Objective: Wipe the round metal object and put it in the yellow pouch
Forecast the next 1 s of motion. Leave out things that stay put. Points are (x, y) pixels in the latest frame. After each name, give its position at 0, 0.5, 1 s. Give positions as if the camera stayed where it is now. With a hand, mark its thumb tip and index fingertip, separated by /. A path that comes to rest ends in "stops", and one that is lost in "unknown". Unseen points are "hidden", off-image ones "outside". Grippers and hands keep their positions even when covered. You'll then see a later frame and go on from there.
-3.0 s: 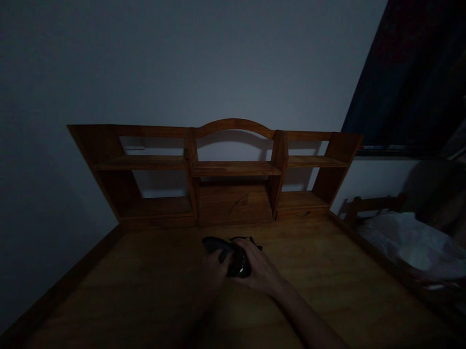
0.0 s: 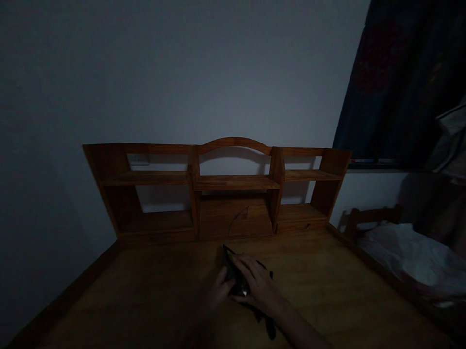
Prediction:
left hand: (235, 277)/(236, 263) (227, 273)/(228, 273) unknown
right hand: (235, 299)/(236, 259) (230, 312)/(234, 258) (234, 296)/(237, 257)

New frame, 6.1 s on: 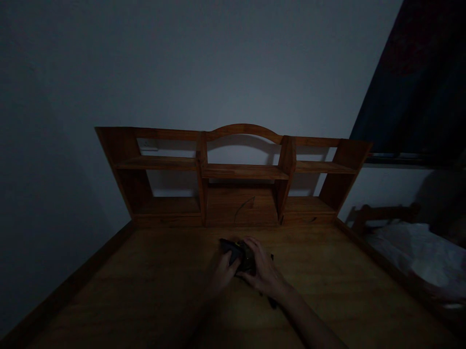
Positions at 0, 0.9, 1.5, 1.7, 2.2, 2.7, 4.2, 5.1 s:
yellow and gray cloth: hidden (230, 251) (231, 250) (229, 252) (229, 249) hidden (245, 280) (232, 260)
right hand: (242, 273)/(245, 240) (246, 274)/(245, 239) (248, 264)/(253, 233) (244, 268)/(248, 235) (245, 276)/(241, 242) (240, 273)/(244, 241) (239, 281)/(242, 245) (246, 272)/(247, 240)

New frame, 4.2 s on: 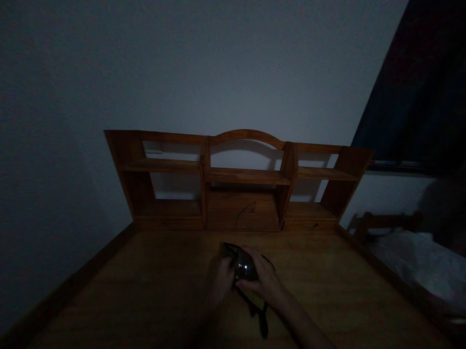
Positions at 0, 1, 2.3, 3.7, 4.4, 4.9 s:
yellow and gray cloth: (245, 286) (232, 266) (244, 291) (247, 298) (254, 296) (242, 270)
left hand: (236, 265)/(239, 265) (238, 261)/(230, 242) (237, 261)/(239, 251) stops
right hand: (239, 287)/(243, 250) (246, 278)/(249, 245) (239, 289)/(246, 252) (240, 288)/(245, 251) (244, 285)/(246, 249) (245, 289)/(241, 251)

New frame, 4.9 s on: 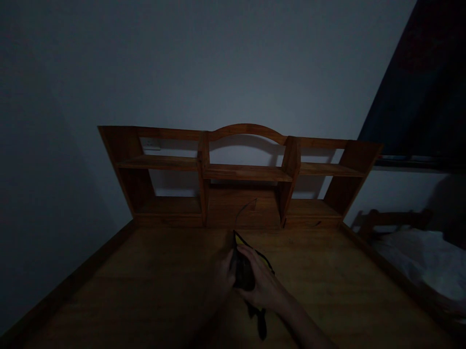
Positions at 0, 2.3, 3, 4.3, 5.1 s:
round shiny metal object: (245, 271) (248, 263) (246, 261) (248, 265) (248, 265)
yellow and gray cloth: (242, 269) (235, 262) (232, 257) (231, 252) (234, 252)
left hand: (237, 262)/(240, 250) (241, 256)/(245, 262) (240, 259)/(241, 250) (241, 257)/(242, 253) (244, 257)/(244, 259)
right hand: (244, 288)/(240, 250) (242, 284)/(249, 246) (245, 275)/(249, 242) (244, 281)/(245, 246) (247, 278)/(243, 247)

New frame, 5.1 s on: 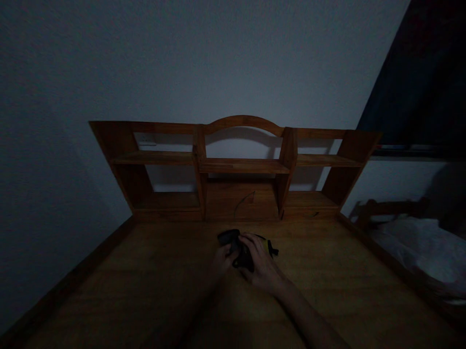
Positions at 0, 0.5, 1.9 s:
right hand: (245, 267)/(240, 238) (239, 276)/(240, 241) (237, 275)/(243, 234)

